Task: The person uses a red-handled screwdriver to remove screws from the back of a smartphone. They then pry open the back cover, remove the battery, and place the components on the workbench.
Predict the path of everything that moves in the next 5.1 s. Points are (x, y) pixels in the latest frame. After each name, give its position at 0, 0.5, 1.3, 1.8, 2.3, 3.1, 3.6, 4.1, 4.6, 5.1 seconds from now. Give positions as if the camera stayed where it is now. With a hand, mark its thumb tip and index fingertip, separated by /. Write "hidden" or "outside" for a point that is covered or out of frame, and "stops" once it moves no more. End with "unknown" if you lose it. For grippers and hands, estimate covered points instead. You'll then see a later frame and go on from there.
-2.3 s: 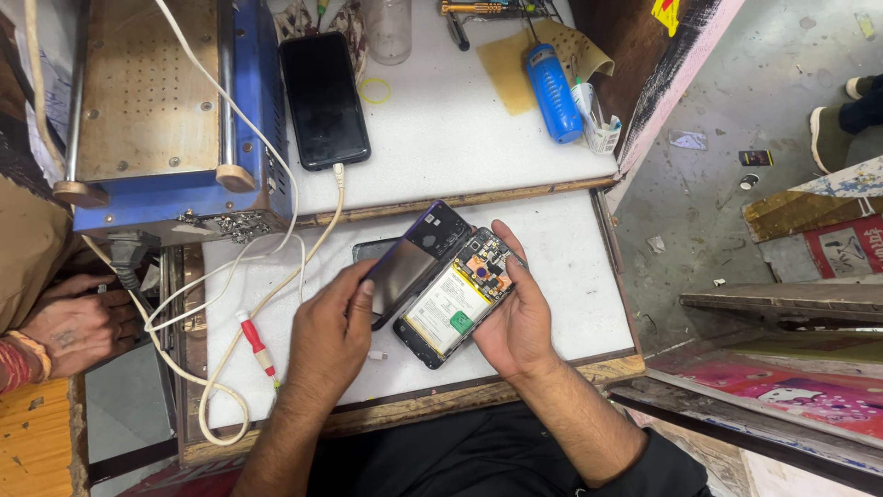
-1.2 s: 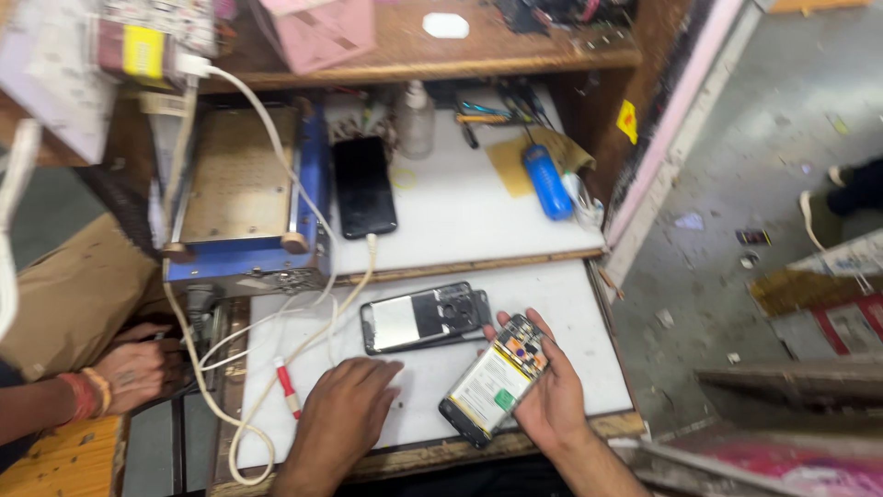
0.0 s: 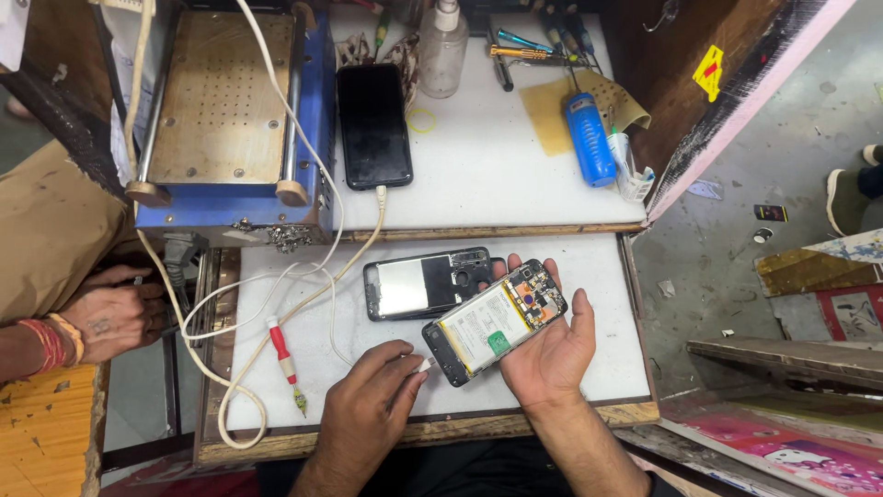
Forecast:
opened smartphone body: (494, 322) (496, 324) (485, 328) (455, 345) (466, 358) (472, 344) (479, 351) (460, 355) stops
phone battery with green sticker: (484, 329) (485, 331) (472, 336) (441, 351) (451, 359) hidden hidden (447, 358) stops
thin white charging cable: (320, 268) (319, 266) (312, 267) (308, 264) (310, 260) (305, 260) (305, 260) (311, 261) (315, 256) (355, 266)
left hand: (422, 379)/(416, 359) (427, 382)/(420, 362) (412, 373)/(411, 358) (388, 392)/(382, 363) (436, 409)/(444, 354) (464, 372)/(479, 363) (477, 368)/(483, 349) (390, 385)/(388, 364) (385, 384)/(385, 366) (429, 389)/(425, 375)
right hand: (581, 290)/(544, 259) (579, 292)/(548, 261) (562, 304)/(539, 274) (525, 330)/(503, 293) (548, 345)/(533, 321) (520, 377)/(507, 347) (524, 369)/(509, 344) (505, 383)/(498, 358) (501, 387)/(500, 374) (501, 390)/(500, 375)

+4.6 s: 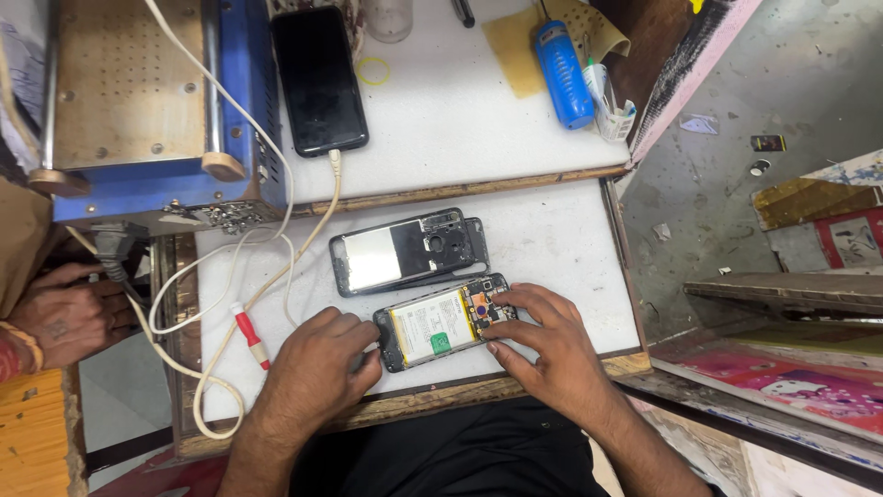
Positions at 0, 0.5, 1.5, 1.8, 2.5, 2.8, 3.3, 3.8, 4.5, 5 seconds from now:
opened smartphone body: (444, 322) (445, 319) (440, 319) (440, 322) (439, 328) (441, 323) (445, 327) (436, 337) (436, 338) (443, 336)
thin white charging cable: (277, 235) (303, 241) stops
left hand: (375, 358)/(373, 340) (418, 360)/(413, 346) (458, 369)/(472, 342) (464, 374)/(473, 342) (454, 385)/(469, 358) (457, 377)/(461, 350) (487, 369)/(473, 358) (473, 377)/(464, 357) (471, 377)/(462, 358) (432, 363)/(423, 345)
right hand: (493, 350)/(491, 337) (493, 353)/(491, 339) (487, 357)/(496, 330) (489, 357)/(496, 341) (489, 361)/(495, 347) (486, 351)/(495, 339) (500, 364)/(496, 351) (485, 374)/(487, 359) (489, 375)/(489, 360) (501, 375)/(497, 357)

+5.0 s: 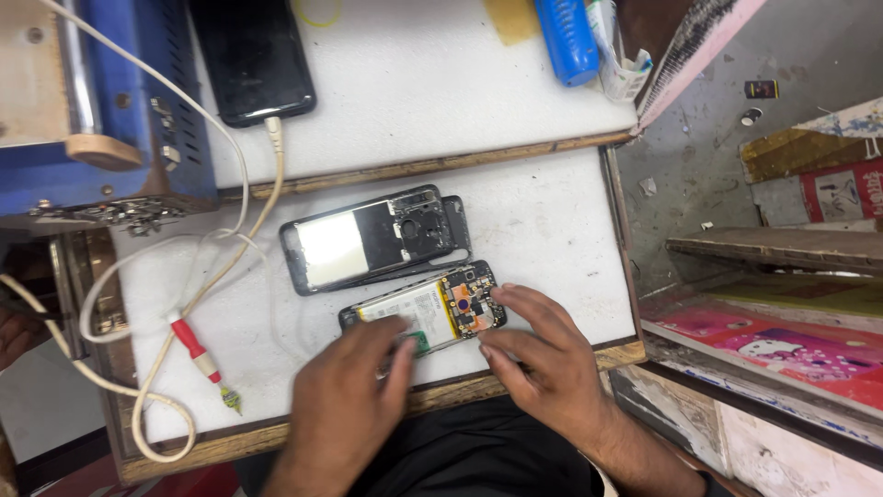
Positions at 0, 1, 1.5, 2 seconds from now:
phone battery with green sticker: (407, 315) (425, 312) (430, 304) (400, 323)
left hand: (410, 346)/(399, 327) (418, 360)/(404, 277) (418, 314)/(405, 276) outside
right hand: (485, 353)/(481, 335) (479, 336)/(483, 289) (497, 309)/(502, 268) (475, 302)/(479, 261)

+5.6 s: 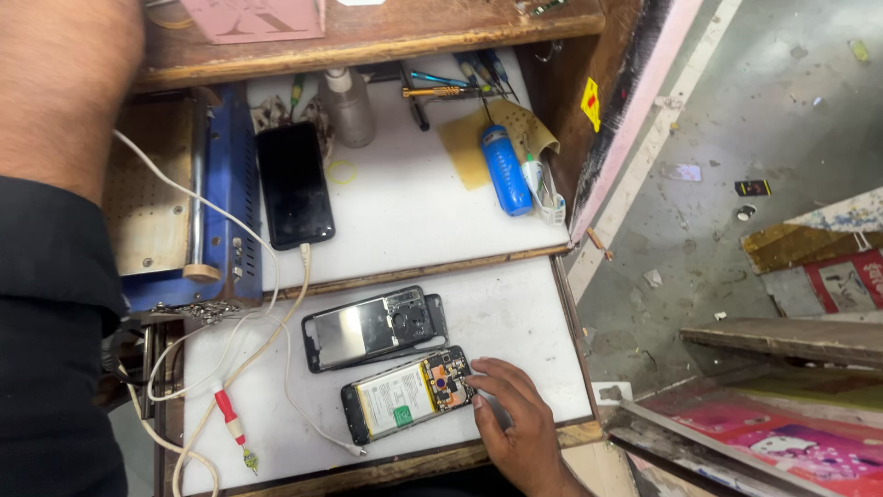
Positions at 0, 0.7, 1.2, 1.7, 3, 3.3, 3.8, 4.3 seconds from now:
stack of spare phone batteries: hidden hidden (360, 285) (441, 403) outside (336, 496) (408, 434) (423, 420)
right hand: (480, 399)/(472, 379) (488, 391)/(480, 374) (501, 377)/(466, 342) (485, 395)/(419, 391) (367, 496)/(342, 471) (373, 492)/(350, 475) (421, 436)/(397, 406) (436, 424)/(418, 397)

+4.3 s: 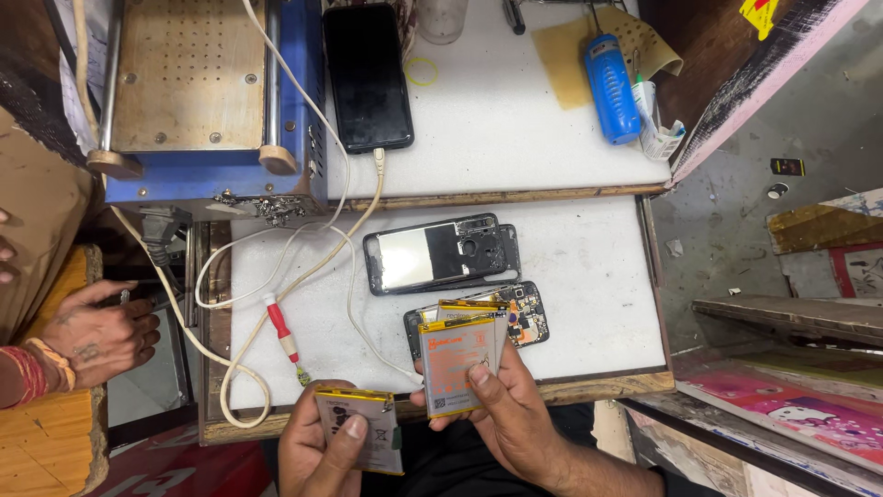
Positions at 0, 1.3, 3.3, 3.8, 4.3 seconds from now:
stack of spare phone batteries: (459, 362) (398, 395) hidden hidden hidden
silver phone battery with yellow edge: hidden (471, 357) (583, 326) (442, 366) (465, 358)
left hand: (359, 416)/(361, 393) (381, 397)/(373, 379) unknown
right hand: (479, 367)/(455, 339) (473, 384)/(453, 355) (572, 347)/(558, 313) (462, 411)/(455, 363) (489, 371)/(497, 366)

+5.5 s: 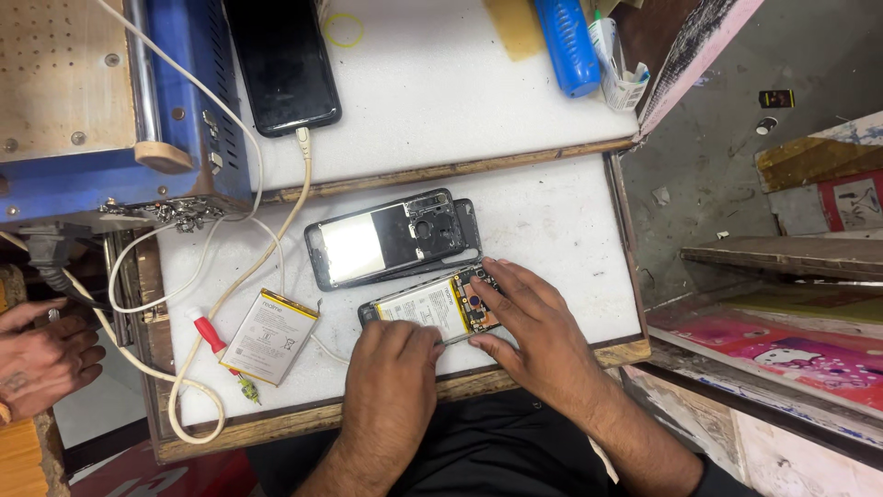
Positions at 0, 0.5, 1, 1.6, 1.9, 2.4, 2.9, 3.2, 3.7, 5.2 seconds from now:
phone battery with green sticker: (418, 309) (419, 303) (386, 261) (421, 212) (411, 220) stops
silver phone battery with yellow edge: (269, 335) (269, 335) (269, 335) (269, 335) (279, 336) (303, 333) (406, 332) (430, 311) (417, 302) (412, 307)
left hand: (436, 350)/(431, 331) (441, 351)/(430, 347) (356, 256)/(369, 279) (411, 264)/(409, 234) (301, 358)/(265, 311) (316, 370)/(290, 330) (406, 376)/(406, 331) (431, 359)/(429, 313) (466, 353)/(464, 318) (436, 351)/(457, 325)
right hand: (474, 345)/(476, 279) (471, 344)/(469, 288) (472, 341)/(471, 283) (511, 308)/(511, 274) (512, 310)/(510, 278) (483, 338)/(491, 271) (489, 335)/(486, 281) (502, 339)/(494, 307) (505, 346)/(486, 322) (505, 357)/(467, 337)

